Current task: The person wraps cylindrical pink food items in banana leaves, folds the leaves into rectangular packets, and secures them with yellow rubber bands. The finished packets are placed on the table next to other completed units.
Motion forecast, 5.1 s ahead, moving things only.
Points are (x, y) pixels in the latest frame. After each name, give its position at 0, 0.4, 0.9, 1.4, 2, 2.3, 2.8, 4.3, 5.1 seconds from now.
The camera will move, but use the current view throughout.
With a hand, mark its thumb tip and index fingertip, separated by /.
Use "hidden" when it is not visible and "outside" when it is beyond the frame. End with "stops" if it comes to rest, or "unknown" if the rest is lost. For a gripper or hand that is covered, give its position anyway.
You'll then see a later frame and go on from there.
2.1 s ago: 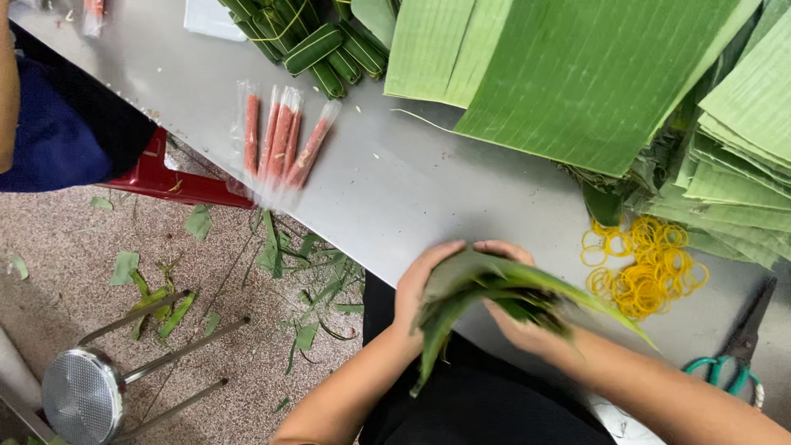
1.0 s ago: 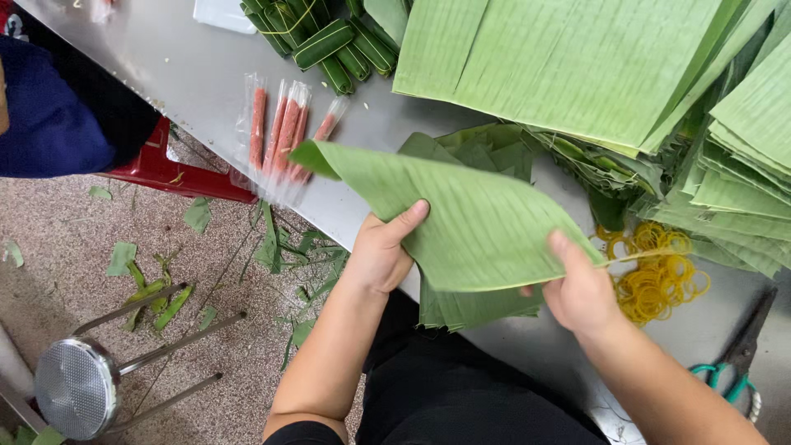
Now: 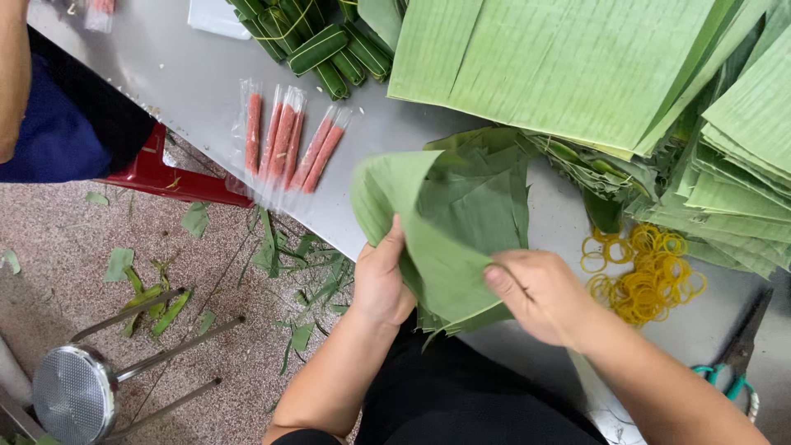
banana leaf wrapper: (426, 241) (596, 163) (334, 203) (118, 293) (470, 303) (493, 335) (558, 253) (478, 242) (480, 239)
pink sausage in plastic sleeve: (324, 157) (324, 157) (324, 157) (324, 157) (324, 157) (324, 157) (324, 157) (370, 191) (477, 268)
left hand: (396, 221)/(415, 205) (298, 193)/(309, 177) (347, 219)/(372, 217) (111, 285)/(90, 244) (441, 232)/(480, 238) (503, 305)/(513, 296) (487, 336)/(491, 290) (362, 201)/(354, 194) (440, 263)/(453, 256)
right hand: (488, 273)/(497, 282) (592, 192)/(557, 206) (454, 302)/(464, 297) (457, 295)/(452, 288) (494, 337)/(471, 290) (508, 308)/(518, 276) (587, 253)/(576, 233) (460, 298)/(458, 266) (498, 287)/(490, 280)

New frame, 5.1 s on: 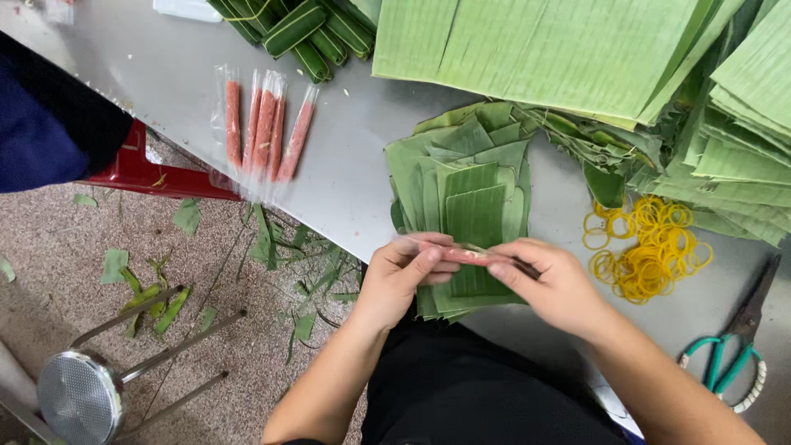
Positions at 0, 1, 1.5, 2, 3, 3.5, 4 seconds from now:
banana leaf wrapper: (475, 222) (478, 229) (473, 226) (476, 193) (479, 224) (470, 219) (475, 183)
left hand: (435, 250)/(448, 242) (470, 254)/(469, 239) (467, 250)/(465, 232) (472, 216)/(468, 201) (468, 240)/(469, 212) (467, 231)/(462, 215) (472, 205)/(466, 169)
right hand: (495, 271)/(488, 264) (491, 260)/(492, 241) (488, 253)/(483, 229) (495, 224)/(483, 196) (487, 262)/(482, 233) (484, 241)/(480, 216) (491, 206)/(485, 179)

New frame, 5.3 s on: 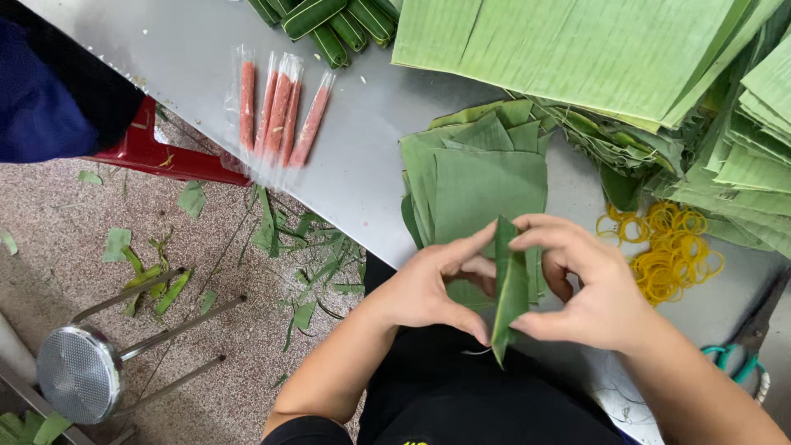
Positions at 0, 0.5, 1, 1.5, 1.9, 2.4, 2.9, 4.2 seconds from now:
banana leaf wrapper: (509, 287) (497, 297) (506, 298) (520, 287) (535, 311) (531, 285) (500, 256) (495, 254)
yellow rubber band: hidden hidden hidden hidden hidden (577, 239) (530, 278) (487, 259)
left hand: (487, 320)/(498, 218) (485, 297)/(501, 241) (488, 295)/(513, 265) (490, 310)/(529, 257) (520, 344)/(532, 264) (520, 341)/(517, 232) (489, 302)/(473, 206) (509, 302)/(483, 210)
right hand: (509, 311)/(513, 241) (484, 304)/(476, 271) (488, 310)/(487, 270) (532, 279)/(510, 269) (546, 282)/(529, 265) (581, 248)/(582, 239) (532, 287)/(518, 278) (511, 299)/(494, 249)

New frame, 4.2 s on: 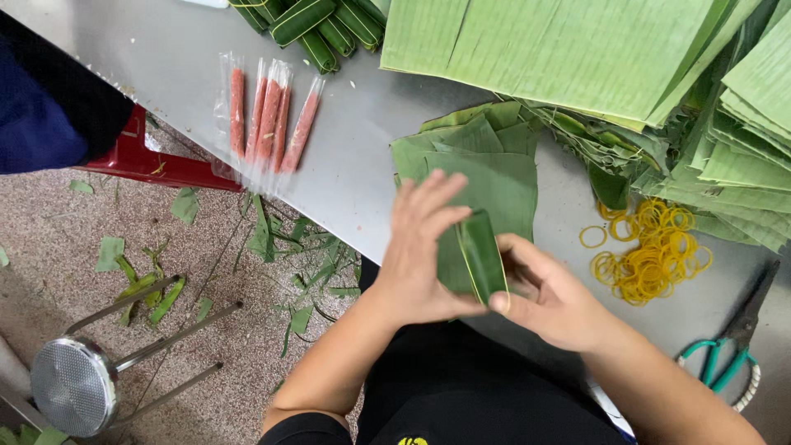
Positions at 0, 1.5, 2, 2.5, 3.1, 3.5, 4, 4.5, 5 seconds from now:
stack of cut banana leaf squares: (482, 192) (523, 261) (521, 254) stops
banana leaf wrapper: (482, 257) (404, 186) (406, 173) (406, 173) (406, 173) (406, 173) (404, 195) (372, 131) (374, 139)
bunch of wrapped leaf packets: (325, 27) (325, 27) (331, 20) (329, 18) (354, 50) (352, 181) (364, 175) (336, 126) (337, 128)
yellow rubber band: (473, 262) (403, 186) (405, 172) (405, 172) (405, 172) (405, 172) (405, 194) hidden hidden
banana leaf wrapper strips: hidden hidden hidden hidden hidden hidden outside outside (382, 59)
large banana leaf sheets: (544, 52) (544, 52) (544, 52) (544, 52) (544, 52) (544, 52) (544, 52) outside (615, 36)
left hand: (498, 304)/(469, 214) (424, 223)/(380, 148) (318, 18)/outside (338, 21)/(297, 3) (346, 19)/outside (360, 172)/(348, 145) (433, 229)/(388, 159) (399, 143)/(374, 87) (345, 55)/(370, 47)
right hand: (501, 301)/(484, 252) (457, 182)/(457, 144) (378, 84)/(380, 35) (349, 54)/outside (359, 31)/(388, 2) (371, 232)/(379, 158) (427, 194)/(415, 174) (543, 52)/(532, 36) (571, 110)/(555, 100)

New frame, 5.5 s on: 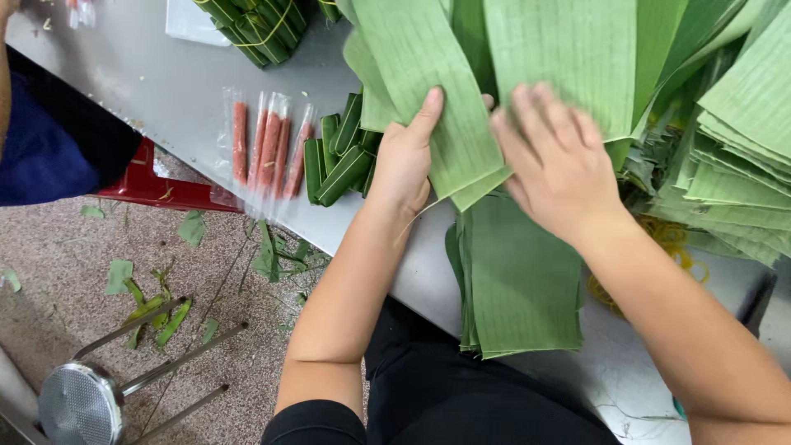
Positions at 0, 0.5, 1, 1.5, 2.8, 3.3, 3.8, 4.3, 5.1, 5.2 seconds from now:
pink sausage in plastic sleeve: (239, 142) (239, 142) (239, 142) (239, 142) (230, 146) (491, 277) (510, 275) (515, 279) hidden hidden
banana leaf wrapper strips: (426, 99) (198, 147) (490, 296) (533, 332) (515, 257) (516, 242) (516, 242) (513, 258) stops
large banana leaf sheets: (569, 62) (583, 30) (599, 58) stops
left hand: (423, 88)/(459, 87) (301, 198)/(289, 171) (464, 229)/(494, 230) (541, 337)/(531, 323) (249, 128)/(241, 122) (481, 277)/(491, 256) (474, 273)/(484, 259) (481, 280)/(469, 282) (503, 290)/(510, 269) (503, 281)/(507, 260)
right hand: (515, 159)/(498, 123) (526, 88)/(552, 36) (504, 341)/(473, 297) (555, 307)/(557, 291) (489, 311)/(489, 275) (530, 296)/(508, 274) (542, 307)/(527, 289) (527, 295)/(543, 291) (528, 293)/(530, 267) (527, 288)/(528, 263)

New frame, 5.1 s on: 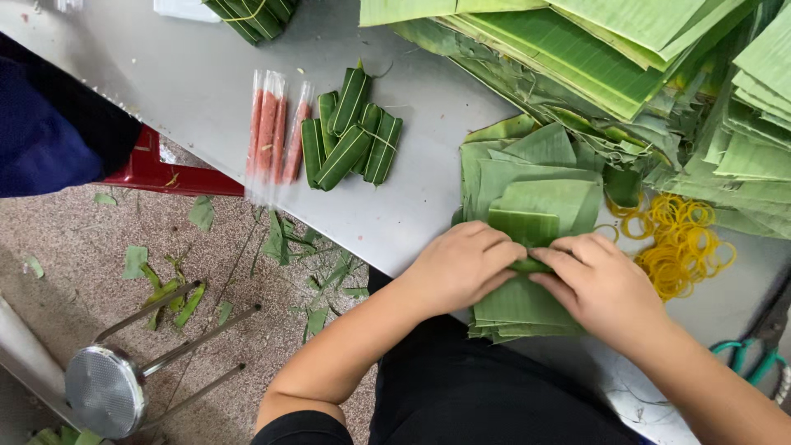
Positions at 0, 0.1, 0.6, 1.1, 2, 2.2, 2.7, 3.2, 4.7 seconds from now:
banana leaf wrapper strips: (525, 247) (523, 248) (519, 251) (515, 258) (526, 240) (527, 234) (518, 192) (519, 265) (502, 329)
left hand: (510, 277)/(517, 255) (510, 268)/(514, 247) (507, 326)/(519, 309) (508, 323)/(520, 297) (513, 251)/(511, 233) (510, 252)/(511, 230) (508, 221)/(510, 176) (518, 278)/(529, 237) (490, 316)/(537, 318)
right hand: (536, 280)/(538, 253) (536, 275)/(536, 249) (540, 282)/(534, 256) (546, 325)/(530, 262) (534, 261)/(538, 236) (531, 254)/(531, 227) (533, 221)/(532, 187) (543, 257)/(521, 208) (508, 328)/(502, 306)

